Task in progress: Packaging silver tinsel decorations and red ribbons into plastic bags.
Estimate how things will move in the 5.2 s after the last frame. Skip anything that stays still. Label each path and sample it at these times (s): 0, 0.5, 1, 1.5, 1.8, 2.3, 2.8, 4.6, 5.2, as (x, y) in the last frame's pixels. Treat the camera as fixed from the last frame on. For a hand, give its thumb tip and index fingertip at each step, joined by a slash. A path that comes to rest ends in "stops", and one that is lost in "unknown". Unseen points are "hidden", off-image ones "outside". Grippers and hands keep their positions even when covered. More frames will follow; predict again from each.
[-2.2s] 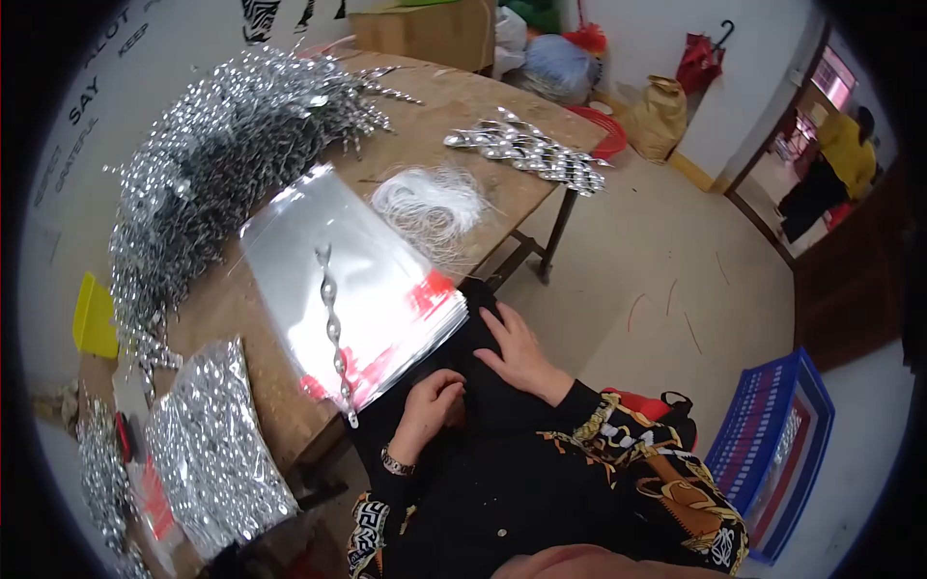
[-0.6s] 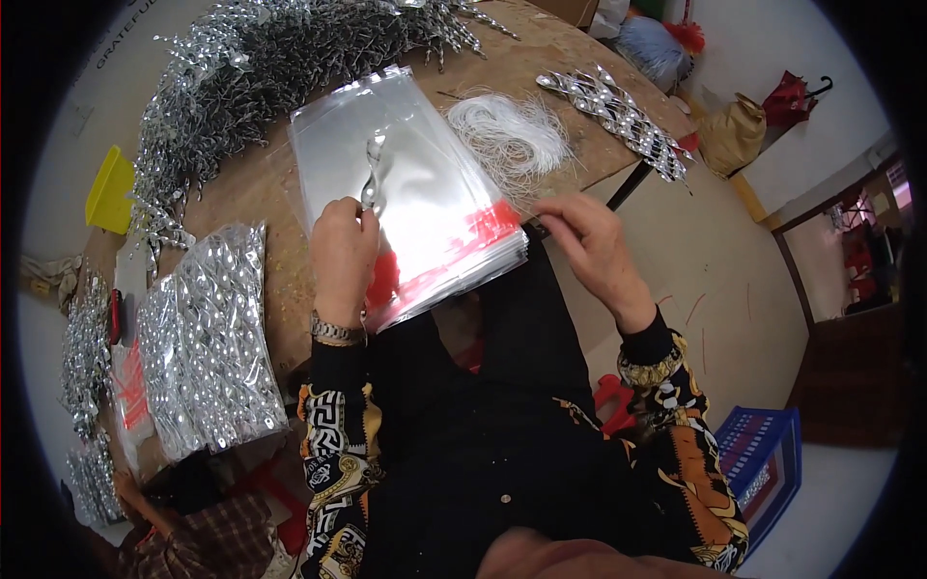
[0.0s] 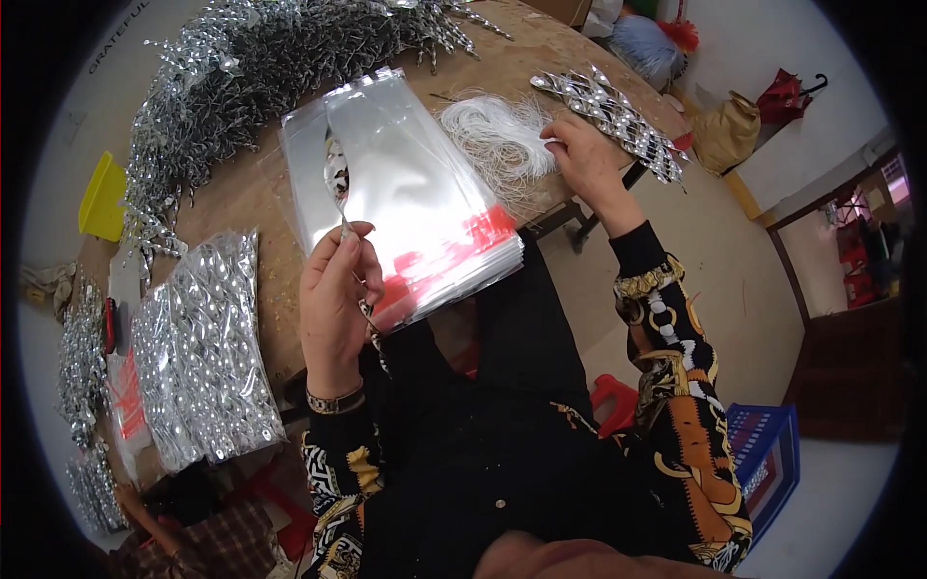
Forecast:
twisted silver icicle ornament: (349, 243) (375, 254) (387, 254) (397, 253) (401, 250) (450, 229) (463, 231) (493, 249) (489, 247)
thin white string: hidden hidden hidden (535, 138) (537, 131) (527, 170) (487, 225) (515, 250) (512, 263)
left hand: (350, 235)/(367, 230) (390, 249)/(401, 253) (408, 246)/(415, 244) (418, 248)/(427, 249) (426, 245)/(432, 246) (476, 228)/(486, 220) (489, 233)/(494, 236) (473, 261)/(496, 252) (474, 263)/(492, 259)
right hand: (551, 142)/(551, 136) (539, 136)/(538, 133) (543, 126)/(545, 123) (545, 132)/(543, 130) (545, 128)/(538, 125) (535, 167)/(527, 147) (504, 222)/(494, 205) (527, 246)/(523, 241) (526, 270)/(527, 268)

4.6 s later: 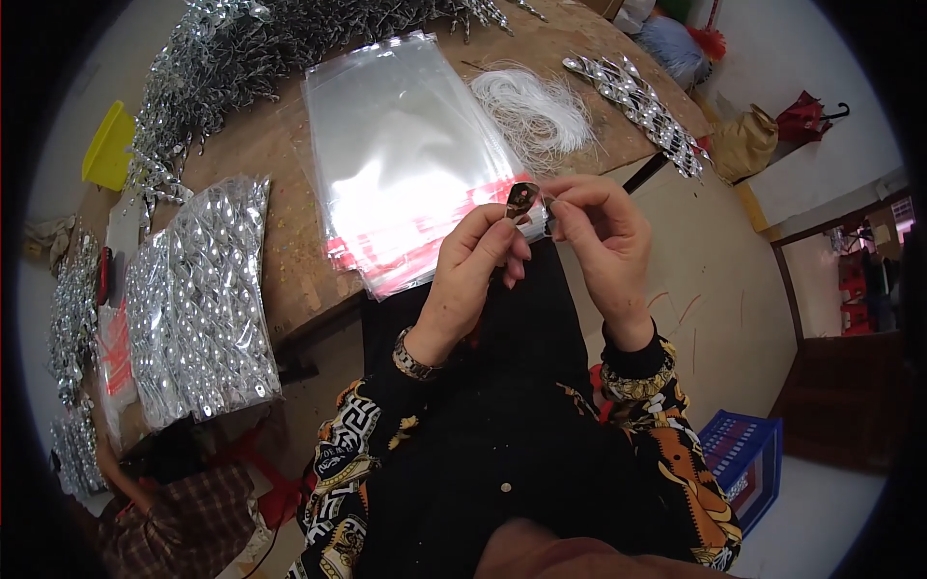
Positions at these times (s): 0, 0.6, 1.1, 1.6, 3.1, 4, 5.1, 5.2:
twisted silver icicle ornament: (514, 217) (511, 215) (515, 219) (518, 222) (507, 254) (470, 283) (459, 303) (459, 301)
thin white string: (547, 213) (542, 227) (535, 240) hidden (525, 250) (491, 255) (473, 270) (477, 267)
left hand: (501, 221)/(523, 216) (502, 224)/(519, 222) (504, 228)/(521, 221) (507, 231)/(524, 221) (502, 239)/(520, 235) (451, 225)/(456, 227) (390, 211)/(404, 210) (414, 206)/(428, 203)
right hand: (560, 210)/(557, 205) (556, 235)/(557, 233) (554, 242)/(552, 241) unknown

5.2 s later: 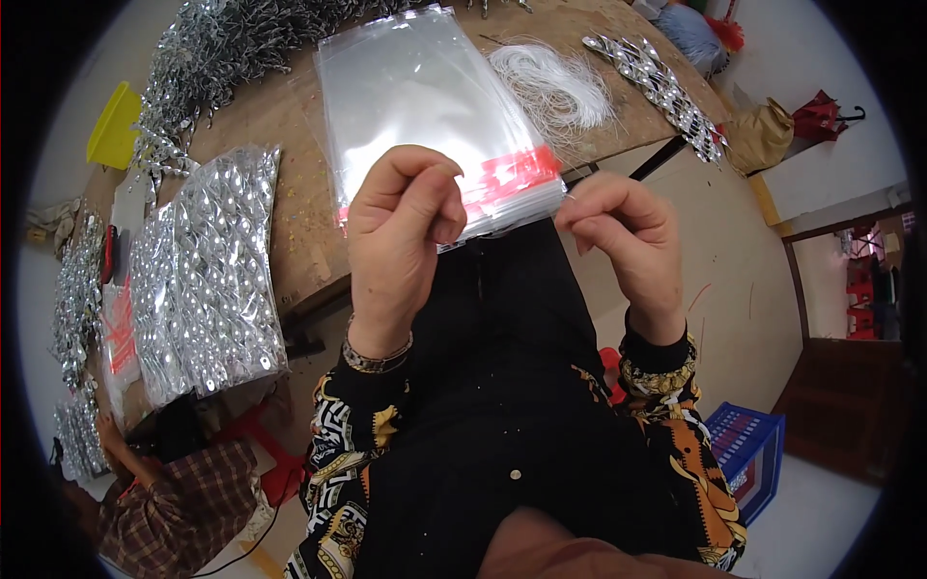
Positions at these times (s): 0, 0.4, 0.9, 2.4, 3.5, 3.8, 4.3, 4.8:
thin white string: (500, 234) (520, 255) (516, 253) (507, 228) (528, 176) stops
left hand: (436, 169)/(451, 166) (477, 168)/(488, 143) (493, 180)/(501, 151) (518, 176)/(532, 177) (513, 169)/(528, 172) unknown
right hand: (579, 227)/(574, 220) (541, 197)/(535, 186) (521, 206)/(511, 175) (545, 167)/(547, 172) (539, 151)/(529, 146) (579, 123)/(537, 124) (556, 163)/(534, 128) (555, 178)/(544, 154)

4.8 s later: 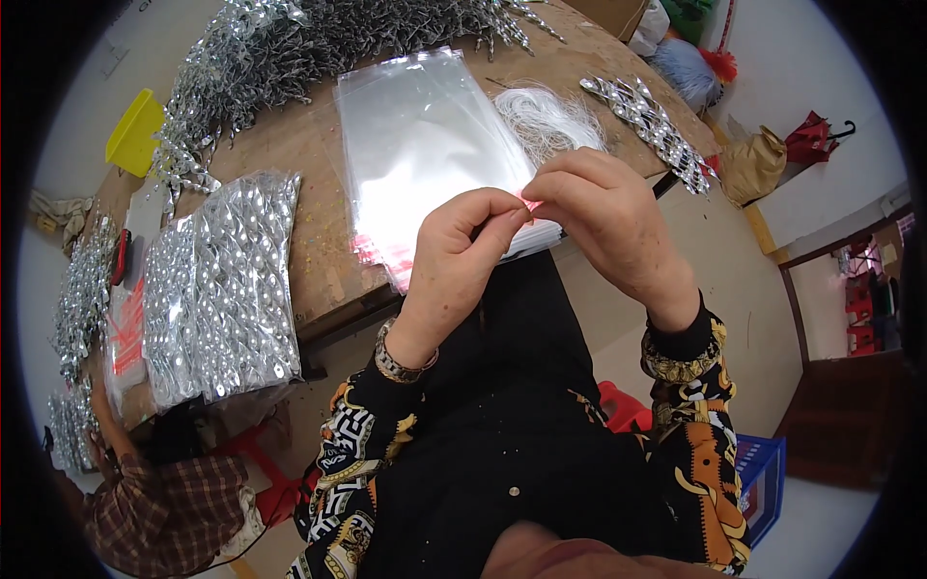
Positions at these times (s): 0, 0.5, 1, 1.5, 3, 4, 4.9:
thin white string: (530, 211) (543, 213) (552, 199) (525, 211) (535, 232) stops
left hand: (518, 216)/(525, 216) (520, 216)/(530, 215) (515, 215)/(523, 215) (515, 222)/(527, 221) (524, 238)/(537, 245) (522, 232)/(533, 237) (522, 238)/(533, 236)
right hand: (548, 210)/(539, 189) (570, 196)/(566, 196) (576, 200)/(572, 207) (546, 243)/(547, 240) (554, 226)/(554, 224) (552, 233)/(547, 227) (548, 233)/(546, 226)

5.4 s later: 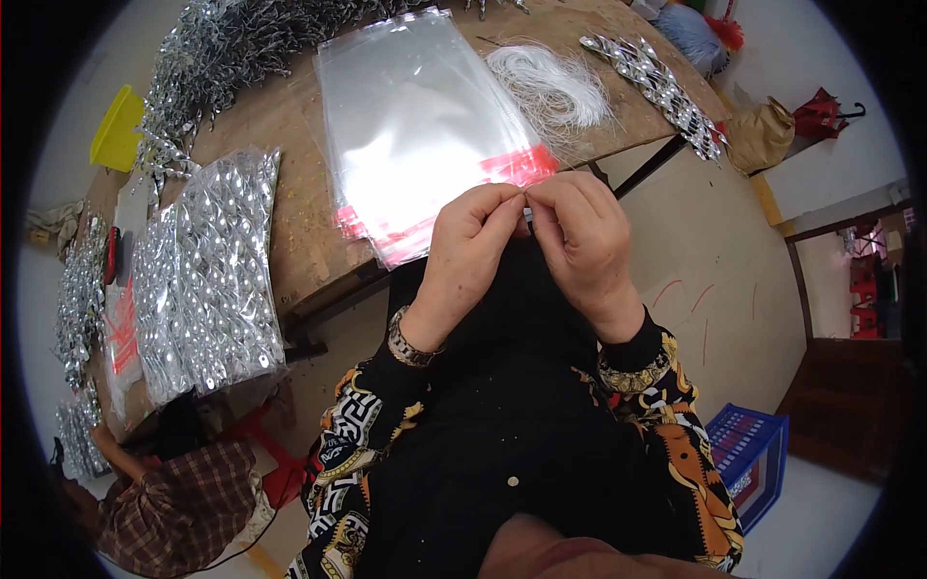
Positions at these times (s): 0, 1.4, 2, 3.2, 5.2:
twisted silver icicle ornament: hidden (482, 292) (480, 292) (483, 297) (610, 226)
thin white string: (524, 193) (536, 201) (530, 200) (556, 203) hidden
left hand: (517, 202)/(528, 206) (529, 207)/(534, 205) (519, 199)/(526, 200) (522, 218)/(532, 222) (597, 261)/(599, 240)
right hand: (543, 200)/(540, 190) (550, 188)/(543, 186) (582, 167)/(542, 167) (632, 141)/(625, 155) (693, 185)/(689, 171)

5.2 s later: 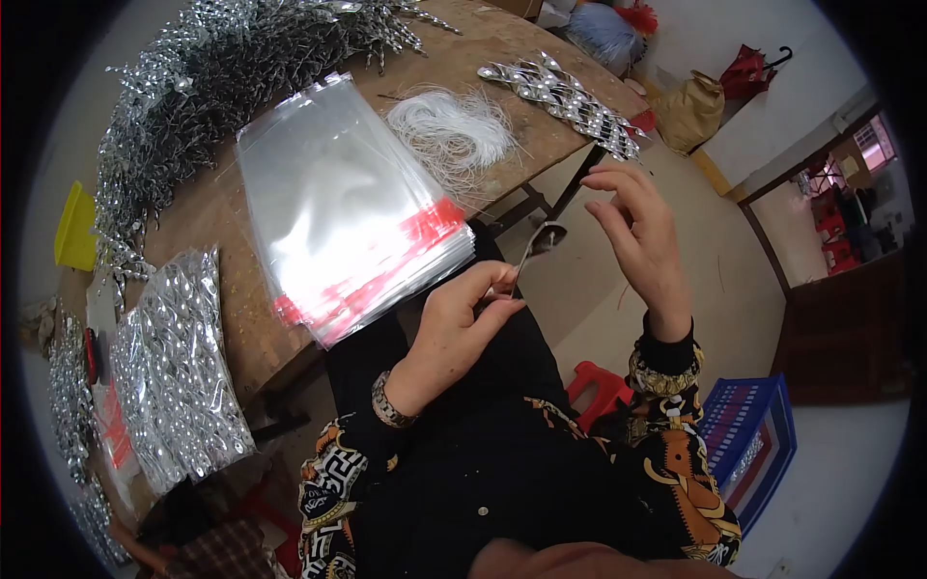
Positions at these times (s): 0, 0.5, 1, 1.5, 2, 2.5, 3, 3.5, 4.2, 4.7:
twisted silver icicle ornament: (521, 265) (496, 219) (564, 123) (545, 116) (557, 114) hidden hidden hidden hidden hidden
left hand: (515, 303)/(514, 281) (515, 216)/(517, 199) (492, 271)/(497, 250) (477, 292)/(486, 278) (477, 293)/(488, 280) (434, 249)/(446, 231) (397, 155)/(406, 136) (305, 66)/(319, 46) (129, 220)/(124, 224) (137, 250)/(126, 250)
right hand: (600, 200)/(593, 186) (515, 306)/(510, 296) (578, 154)/(583, 155) (557, 127)/(563, 128) (568, 124)/(577, 126) (575, 123)/(581, 120) (526, 144)/(529, 141) (480, 173)/(480, 168) (514, 194)/(515, 188) (493, 193)/(494, 188)

